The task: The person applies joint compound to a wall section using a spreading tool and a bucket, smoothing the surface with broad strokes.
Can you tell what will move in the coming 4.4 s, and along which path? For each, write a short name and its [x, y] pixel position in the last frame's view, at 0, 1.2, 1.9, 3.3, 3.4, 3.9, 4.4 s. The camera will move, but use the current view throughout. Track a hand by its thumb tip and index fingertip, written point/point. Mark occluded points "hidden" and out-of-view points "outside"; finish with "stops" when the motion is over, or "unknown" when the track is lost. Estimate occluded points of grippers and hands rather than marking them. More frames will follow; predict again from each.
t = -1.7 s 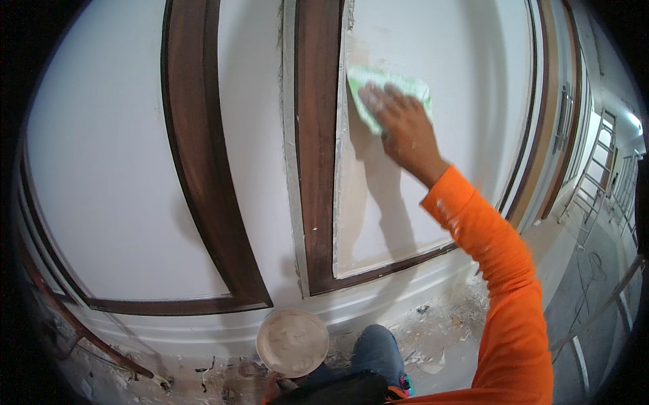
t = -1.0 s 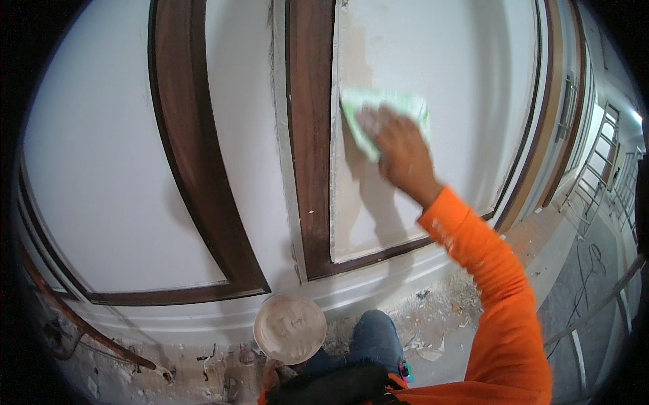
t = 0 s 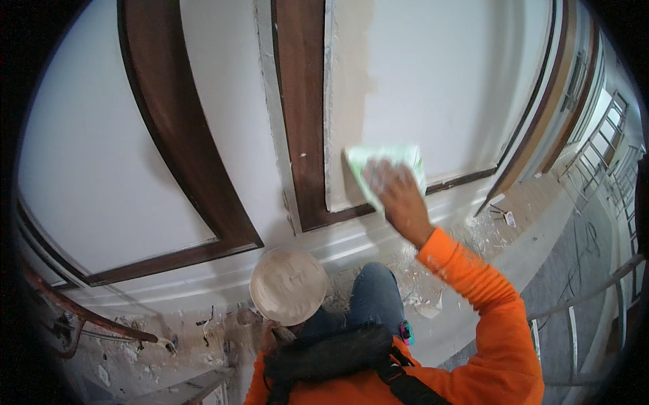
green and white plastic spreader: [384, 170] [383, 196] [372, 205] [375, 205] [372, 204] [372, 190] [403, 241]
round tub of joint compound: [288, 287] [291, 284] [288, 288] [290, 289] [290, 289] [290, 290] [306, 289]
right hand: [390, 195]/[365, 171] [386, 221]/[368, 201] [377, 231]/[357, 212] [397, 196]/[390, 197] [395, 195]/[388, 195] [403, 178]/[396, 179] [417, 245]/[417, 235]

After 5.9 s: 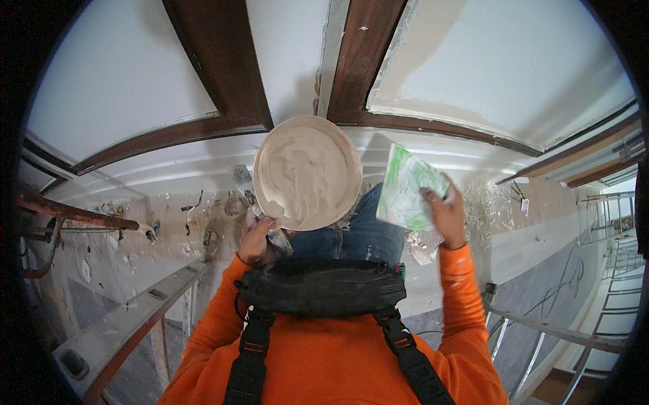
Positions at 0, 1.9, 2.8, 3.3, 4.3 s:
green and white plastic spreader: [411, 188] [484, 99] hidden hidden hidden
metal putty knife: [268, 225] [265, 207] hidden hidden hidden
left hand: [270, 229]/[277, 220] [274, 199]/[283, 195] [281, 172]/[288, 167] [282, 175]/[288, 168] [281, 196]/[284, 186]
right hand: [424, 194]/[427, 175] [501, 105]/[500, 81] unknown

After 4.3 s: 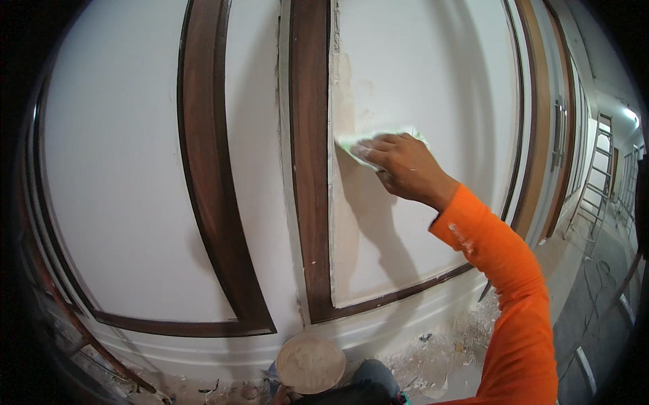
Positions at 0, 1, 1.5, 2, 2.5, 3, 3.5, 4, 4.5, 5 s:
green and white plastic spreader: [377, 145] [382, 190] [326, 142] [382, 76] [380, 179] [377, 153] [383, 148] [373, 147] [385, 98] [376, 206]
round tub of joint compound: [310, 363] [305, 364] [306, 363] [307, 365] [307, 366] [303, 368] [303, 368] [303, 368] [304, 366] [298, 370]
left hand: [292, 380]/[294, 374] [290, 393]/[289, 385] [291, 394]/[289, 384] [294, 393]/[290, 383] [296, 401]/[291, 390] [287, 398]/[286, 393] [283, 395]/[287, 393] [281, 394]/[289, 393] [282, 394]/[288, 392] [279, 396]/[283, 399]
right hand: [380, 159]/[362, 141] [391, 200]/[386, 184] [309, 159]/[325, 135] [389, 93]/[374, 67] [372, 205]/[355, 182] [372, 177]/[357, 148] [382, 171]/[366, 144] [365, 173]/[346, 145] [382, 113]/[368, 89] [383, 227]/[361, 208]

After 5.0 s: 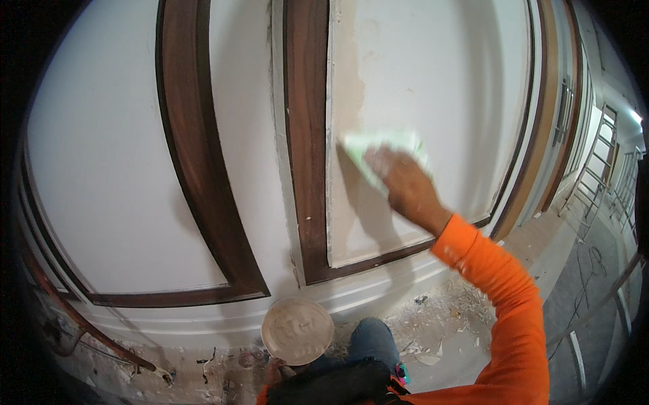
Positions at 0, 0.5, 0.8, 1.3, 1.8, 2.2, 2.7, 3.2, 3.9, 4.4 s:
green and white plastic spreader: [383, 154] [381, 121] [377, 258] [333, 311] [346, 335] [334, 335] [416, 73] [385, 50] [382, 16] [399, 54]
round tub of joint compound: [297, 331] [288, 332] [286, 330] [303, 316] [304, 315] [298, 312] [303, 321] [307, 328] stops
metal putty knife: hidden [274, 371] [277, 375] [265, 340] [271, 340] [275, 349] stops
left hand: [278, 360]/[283, 362] [274, 366]/[278, 365] [266, 365]/[272, 363] [285, 357]/[282, 346] [289, 348]/[287, 343] [285, 358]/[283, 345] unknown
right hand: [391, 178]/[367, 155] [370, 148]/[353, 120] [383, 284]/[365, 267] [346, 312]/[331, 305] [321, 330]/[318, 323] [325, 322]/[319, 320] [429, 99]/[421, 67] [376, 78]/[360, 49] [384, 39]/[366, 13] [407, 77]/[388, 47]

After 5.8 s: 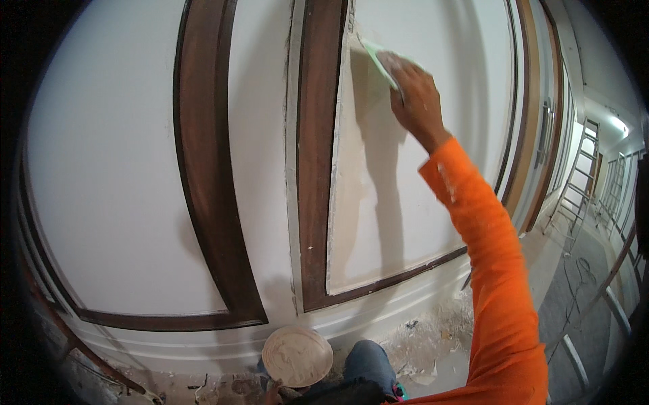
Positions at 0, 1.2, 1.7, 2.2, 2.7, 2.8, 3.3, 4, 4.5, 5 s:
green and white plastic spreader: [385, 64] [380, 118] [397, 108] [378, 123] [379, 219] [377, 182] [379, 220] [366, 210] [384, 153] [360, 270]
left hand: [287, 384]/[282, 370] [286, 398]/[277, 382] [285, 391]/[275, 375] [289, 394]/[280, 378] [283, 399]/[272, 383] [283, 399]/[272, 383] [285, 398]/[273, 382] [284, 396]/[271, 381] [282, 389]/[275, 376] [296, 390]/[283, 376]
right hand: [399, 86]/[383, 55] [380, 139]/[365, 115] [399, 129]/[385, 100] [377, 148]/[359, 122] [379, 245]/[368, 220] [375, 209]/[364, 181] [376, 246]/[367, 220] [357, 237]/[347, 214] [380, 174]/[368, 148] [356, 296]/[345, 278]

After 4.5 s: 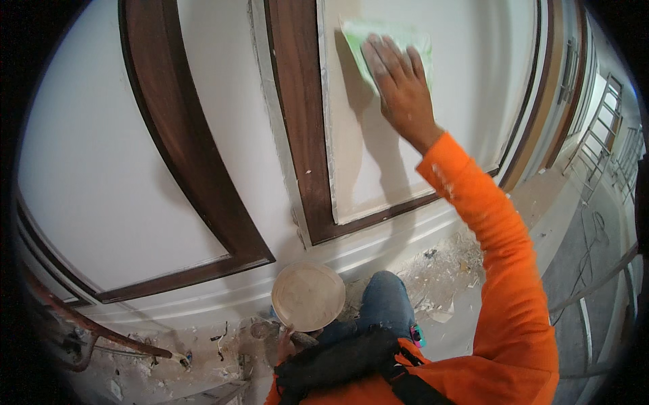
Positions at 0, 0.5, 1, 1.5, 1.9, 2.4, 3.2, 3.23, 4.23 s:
green and white plastic spreader: [387, 53] [371, 195] [371, 162] [382, 99] [369, 203] [388, 64] [406, 83] [411, 60] [374, 202]
left hand: [297, 332]/[290, 317] [310, 333]/[297, 317] [295, 331]/[289, 317] [288, 328]/[291, 315] [291, 330]/[291, 322] [302, 329]/[301, 317] stops
right hand: [385, 80]/[364, 47] [368, 225]/[353, 205] [361, 191]/[346, 168] [379, 128]/[361, 99] [364, 231]/[349, 211] [386, 91]/[366, 61] [404, 109]/[383, 79] [407, 86]/[386, 54] [375, 229]/[357, 213]

